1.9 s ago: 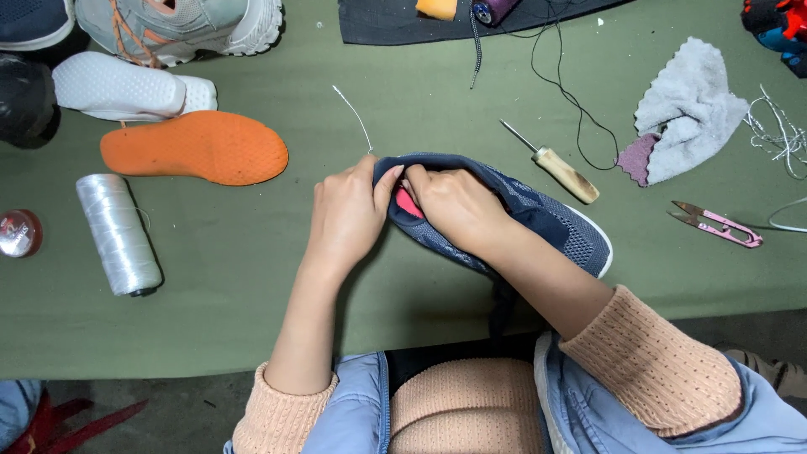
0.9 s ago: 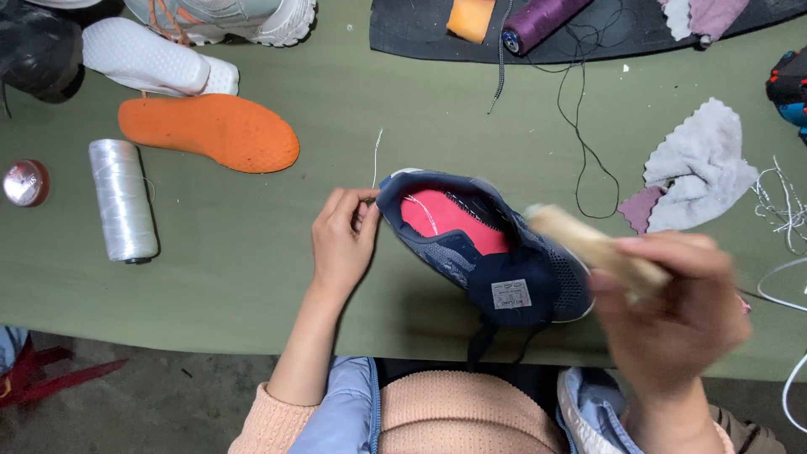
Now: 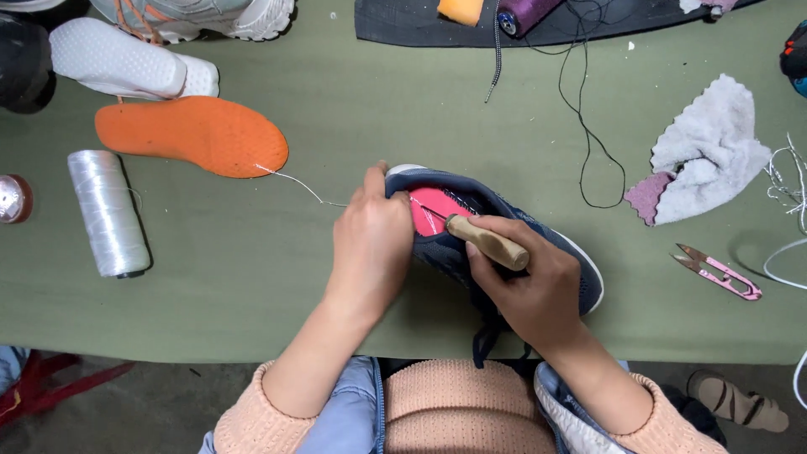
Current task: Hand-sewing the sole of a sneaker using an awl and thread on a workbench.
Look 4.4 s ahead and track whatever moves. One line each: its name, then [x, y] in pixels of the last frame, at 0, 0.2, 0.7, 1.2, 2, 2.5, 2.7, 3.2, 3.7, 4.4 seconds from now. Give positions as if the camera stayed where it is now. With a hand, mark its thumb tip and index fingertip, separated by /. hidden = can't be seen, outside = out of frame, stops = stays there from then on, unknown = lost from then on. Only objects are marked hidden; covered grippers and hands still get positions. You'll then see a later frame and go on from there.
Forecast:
navy sneaker with pink lining: [485, 221] [484, 227] [488, 226] [454, 263] [445, 258] [450, 262] [446, 260] stops
wooden-handled awl: [473, 235] [468, 245] [460, 239] [464, 240] [439, 219] [431, 222] [432, 222] [432, 220] [446, 224] [447, 230]
left hand: [399, 206]/[395, 203] [379, 201]/[381, 211] [384, 197]/[384, 210] [386, 181]/[394, 194] [369, 171]/[369, 178] [374, 173]/[383, 184] [373, 173]/[380, 185] [373, 171]/[375, 183] [402, 206]/[413, 201] [409, 242]/[386, 207]
right hand: [468, 245]/[474, 219] [465, 256]/[468, 233] [458, 249]/[461, 225] [464, 246]/[466, 222] [428, 224]/[432, 209] [422, 225]/[428, 223] [424, 228]/[427, 223] [428, 232]/[435, 222] [444, 229]/[449, 227] [444, 234]/[451, 226]

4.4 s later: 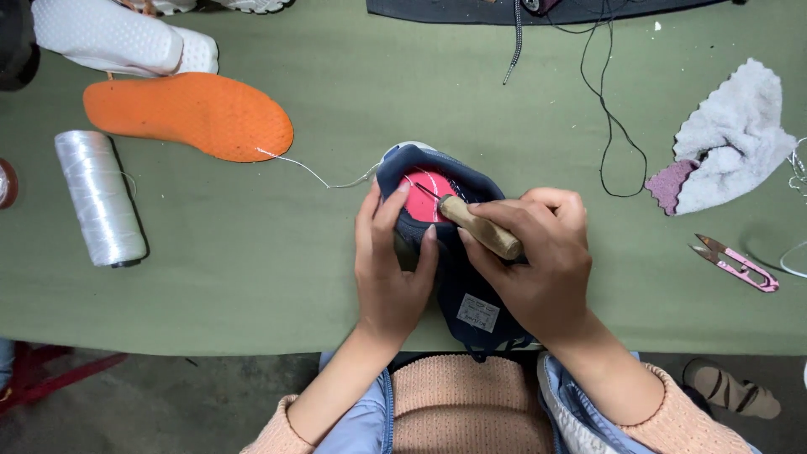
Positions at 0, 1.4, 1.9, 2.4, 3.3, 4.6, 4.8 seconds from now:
navy sneaker with pink lining: [462, 247] [472, 249] [472, 253] [481, 254] [477, 249] [474, 247] [471, 245]
wooden-handled awl: [467, 218] [571, 181] [614, 167] [614, 167] [613, 169] [590, 157] [575, 180]
white sewing thread: [329, 185] [329, 185] [327, 185] [329, 184] [328, 186] [308, 171] [305, 163]
left hand: [427, 230]/[405, 193] [415, 236]/[407, 241] [399, 255]/[404, 247] [400, 254]/[407, 243] [411, 229]/[409, 235] [376, 182]/[379, 157] [376, 168]/[384, 167]
right hand: [467, 223]/[476, 214] [568, 234]/[553, 194] [417, 197]/[427, 184] [423, 177]/[429, 198] [601, 203]/[635, 177] [597, 178]/[610, 160] [563, 199]/[587, 168]

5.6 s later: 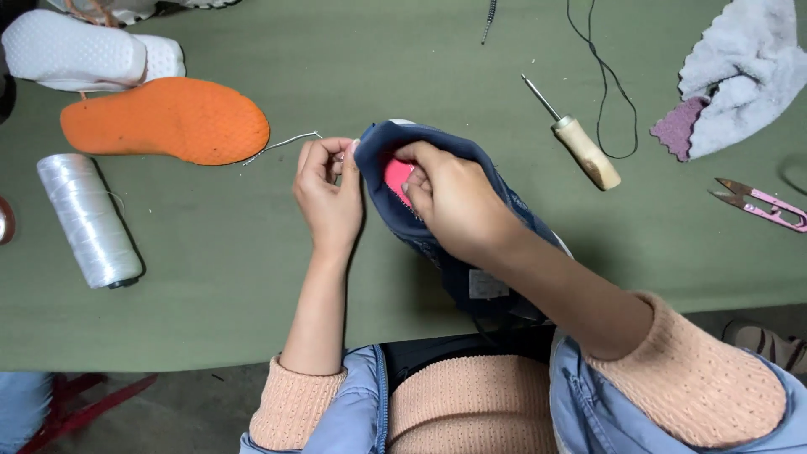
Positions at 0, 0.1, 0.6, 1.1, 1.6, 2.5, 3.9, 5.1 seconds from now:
wooden-handled awl: [579, 144] [579, 144] [610, 165] [425, 188] [429, 191] [431, 187] [396, 135] [428, 144]
right hand: [413, 181]/[401, 157] [415, 200]/[397, 190] [618, 181]/[649, 162] [427, 206]/[419, 173] [429, 217]/[438, 187] [430, 209]/[442, 184] [374, 149]/[406, 133] [419, 135]/[436, 140]

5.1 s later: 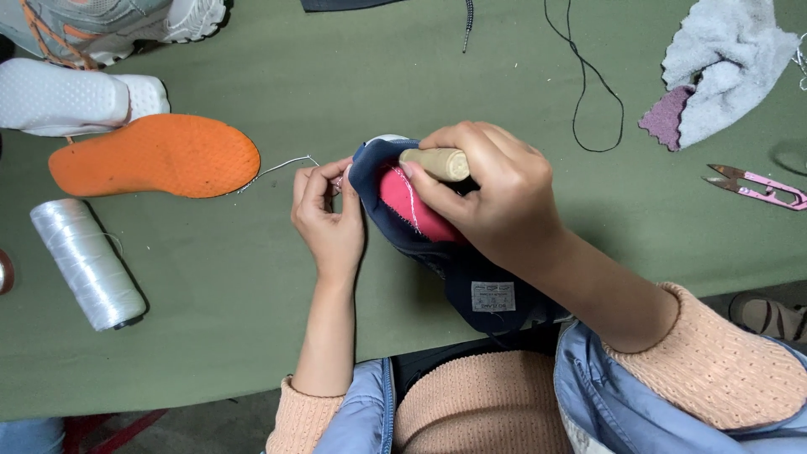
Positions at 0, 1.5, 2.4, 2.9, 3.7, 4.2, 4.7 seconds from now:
wooden-handled awl: [424, 163] [437, 167] [430, 175] [430, 174] [432, 175] [435, 176] [441, 174]
right hand: [414, 154]/[432, 157] [435, 159]/[455, 161] [430, 162]/[456, 178] [425, 163]/[458, 177] [429, 167]/[464, 180] [433, 166]/[465, 180] [443, 164]/[470, 175]

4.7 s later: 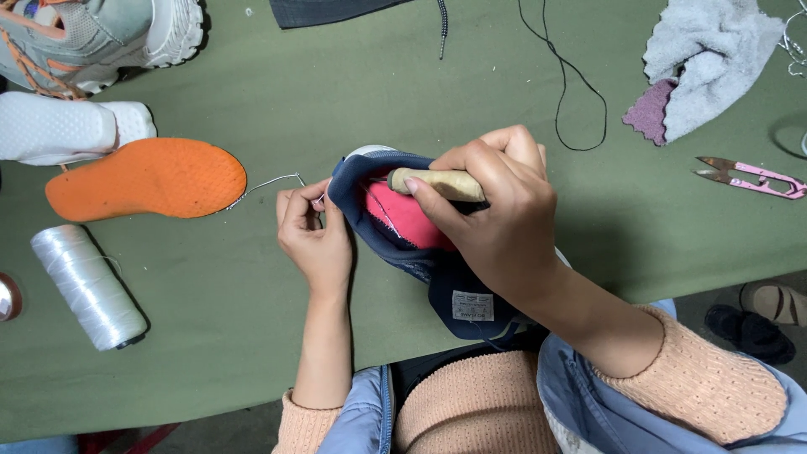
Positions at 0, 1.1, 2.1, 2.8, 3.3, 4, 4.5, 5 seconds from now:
wooden-handled awl: [420, 183] [429, 168] [598, 177] stops
white sewing thread: [296, 175] [301, 175] [281, 188] [294, 184] [312, 178] [313, 180] [315, 187] [276, 244]
left hand: [331, 188]/[335, 184] [329, 192]/[336, 185] [337, 188]/[335, 181] [301, 191]/[311, 192] [300, 189]/[308, 192] [292, 187]/[302, 190] [291, 184]/[298, 188] [262, 257]/[263, 223]
right hand: [415, 176]/[443, 186] [420, 169]/[443, 164] [385, 222]/[379, 200] [376, 192]/[383, 183] [364, 210]/[369, 205] [382, 201]/[378, 211] [383, 201]/[383, 211] [383, 207]/[384, 212]

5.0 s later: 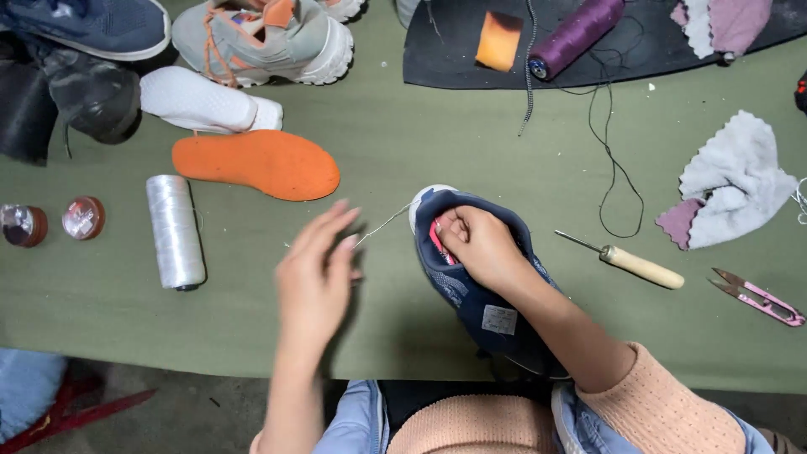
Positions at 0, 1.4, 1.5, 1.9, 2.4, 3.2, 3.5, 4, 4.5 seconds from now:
navy sneaker with pink lining: [485, 277] [480, 274] [482, 275] [483, 273] [489, 276] [495, 286] [480, 288] [501, 288] [575, 294]
white sewing thread: [373, 232] [407, 240] [406, 240] [403, 240] [403, 247] [341, 237] [341, 237] [358, 229] [487, 236]
left hand: [347, 242]/[358, 216] [389, 193]/[387, 212] [389, 193]/[386, 213] [386, 194]/[385, 212] [389, 197]/[400, 206] [398, 256]/[375, 218] [412, 269]/[409, 223] [436, 264]/[439, 217] [519, 378]/[539, 301]
right hand: [443, 235]/[442, 240] [434, 215]/[429, 221] [434, 217]/[428, 220] [433, 218]/[430, 224] [435, 221]/[428, 218] [492, 385]/[467, 334] [516, 319]/[500, 283] [461, 251]/[465, 255] [528, 308]/[519, 309]

